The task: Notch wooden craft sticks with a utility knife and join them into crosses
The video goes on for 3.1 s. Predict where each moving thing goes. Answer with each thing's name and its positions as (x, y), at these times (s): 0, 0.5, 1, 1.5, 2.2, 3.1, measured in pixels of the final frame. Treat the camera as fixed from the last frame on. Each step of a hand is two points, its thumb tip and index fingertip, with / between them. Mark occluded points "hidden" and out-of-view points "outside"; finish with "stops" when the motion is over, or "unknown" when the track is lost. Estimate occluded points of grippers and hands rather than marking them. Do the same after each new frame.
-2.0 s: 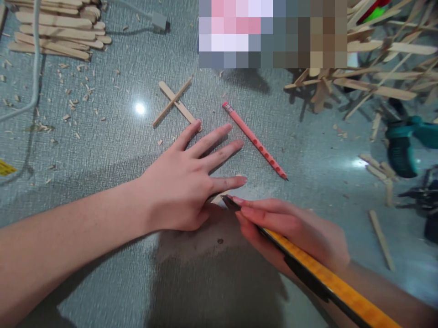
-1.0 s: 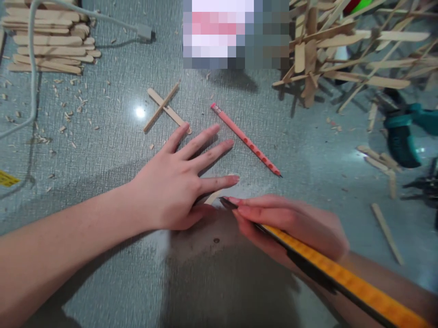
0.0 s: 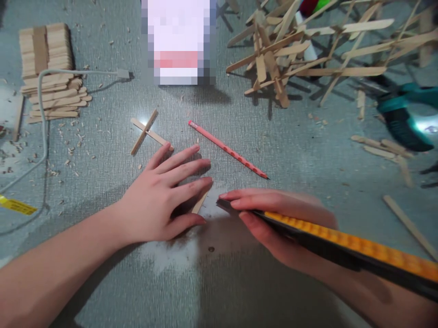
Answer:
yellow and black utility knife: (328, 243) (339, 245) (330, 256) (285, 275) (283, 268) (274, 285)
left hand: (205, 217)/(212, 183) (197, 198)/(199, 199) (198, 200)/(198, 204) (197, 197)/(196, 204) stops
right hand: (242, 208)/(232, 213) (247, 209)/(243, 216) (232, 214)/(226, 219) (225, 225)/(210, 227) (227, 224)/(210, 222) (231, 232)/(204, 231)

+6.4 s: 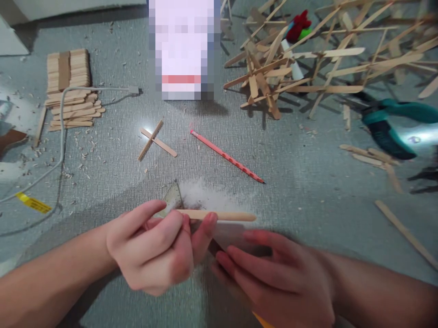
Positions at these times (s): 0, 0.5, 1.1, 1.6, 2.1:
yellow and black utility knife: (259, 318) (259, 319) (321, 260) (313, 254) (324, 251)
wooden craft stick: hidden hidden (209, 207) (211, 206) (223, 207)
right hand: (227, 262)/(218, 280) (219, 266)/(219, 281) (249, 218)/(237, 220) (243, 220)/(233, 217) (261, 222)/(253, 226)

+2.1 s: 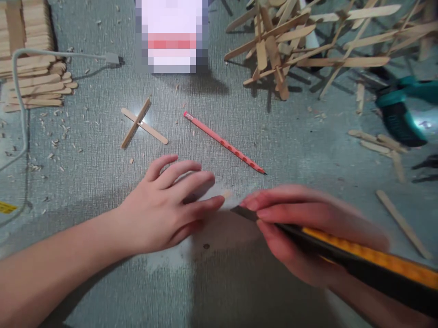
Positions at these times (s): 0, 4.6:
yellow and black utility knife: (339, 255) (269, 275)
wooden craft stick: (218, 200) (198, 209)
left hand: (200, 215)/(218, 200) (201, 217)/(219, 186)
right hand: (260, 218)/(253, 225) (221, 228)/(202, 219)

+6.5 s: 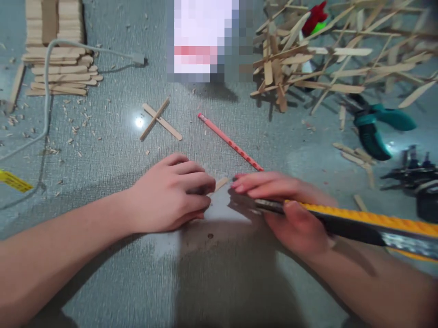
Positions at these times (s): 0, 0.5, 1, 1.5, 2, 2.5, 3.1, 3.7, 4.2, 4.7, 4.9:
yellow and black utility knife: (352, 226) (383, 268) (376, 281) (368, 272) (385, 269) (368, 254) (367, 228) (343, 235) (339, 208) (387, 249) (391, 251)
wooden craft stick: (215, 187) (216, 193) (210, 197) (216, 195) (219, 190) (214, 186) (211, 183) (211, 208) (216, 213) (213, 227) (212, 225)
left hand: (208, 209)/(206, 205) (207, 200)/(205, 200) (198, 183)/(198, 181) (209, 203)/(206, 200) (208, 206)/(207, 195) (202, 187)/(195, 189) (202, 181)/(195, 183) (194, 158)/(192, 159) (186, 142)/(183, 141) (181, 158)/(188, 153) (178, 155)/(181, 151)
right hand: (284, 212)/(241, 200) (274, 248)/(225, 216) (268, 257)/(225, 219) (271, 252)/(226, 217) (271, 247)/(228, 217) (264, 236)/(222, 213) (254, 221)/(217, 201) (263, 233)/(223, 211) (271, 215)/(226, 200) (294, 233)/(234, 217) (295, 235)/(233, 217)

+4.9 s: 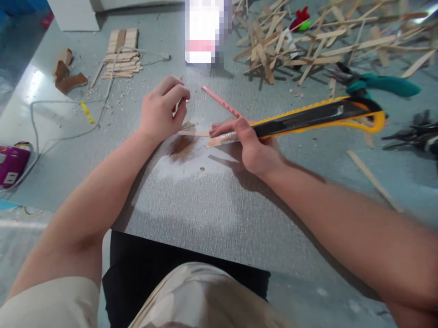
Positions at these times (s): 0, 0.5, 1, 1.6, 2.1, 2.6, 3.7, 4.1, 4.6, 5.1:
yellow and black utility knife: (301, 119) (298, 109) (293, 119) (293, 119) (297, 121) (300, 124) (303, 117) (302, 100) (286, 104) (283, 124)
wooden craft stick: (196, 133) (204, 129) (202, 127) (195, 126) (200, 128) (202, 128) (202, 124) (202, 123) (206, 108) (203, 112)
left hand: (182, 102)/(185, 103) (194, 130)/(192, 135) (196, 129)/(194, 136) (187, 113)/(187, 119) (195, 129)/(191, 136) (196, 127)/(191, 133) (192, 125)/(192, 126) (190, 119)/(189, 126) (191, 120)/(198, 113) (189, 130)/(202, 112)
right hand: (239, 116)/(215, 139) (246, 105)/(222, 124) (226, 126)/(207, 135) (226, 126)/(207, 134) (226, 126)/(206, 133) (222, 129)/(207, 140) (229, 125)/(208, 131) (266, 99)/(230, 116) (257, 101)/(225, 116) (233, 121)/(220, 125)

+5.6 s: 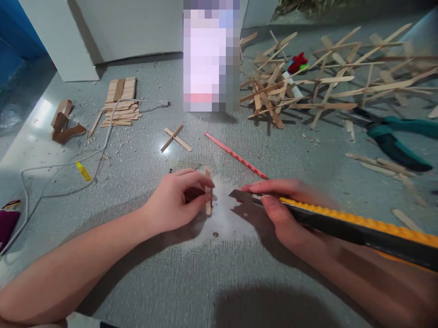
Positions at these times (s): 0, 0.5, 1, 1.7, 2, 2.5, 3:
yellow and black utility knife: (335, 226) (337, 252) (320, 256) (288, 261) (284, 262) (285, 264) (280, 264)
wooden craft stick: (208, 192) (204, 205) (213, 207) stops
left hand: (207, 197)/(212, 193) (210, 194)/(214, 194) (210, 196)/(212, 200) (204, 194)/(211, 201) (205, 197)/(210, 203) (207, 199)/(211, 201) (207, 200)/(207, 199)
right hand: (256, 196)/(246, 195) (253, 209)/(249, 213) (253, 224)/(237, 218) (234, 223)/(223, 220) (233, 223)/(219, 219) (230, 222)/(218, 219) (226, 220)/(216, 221)

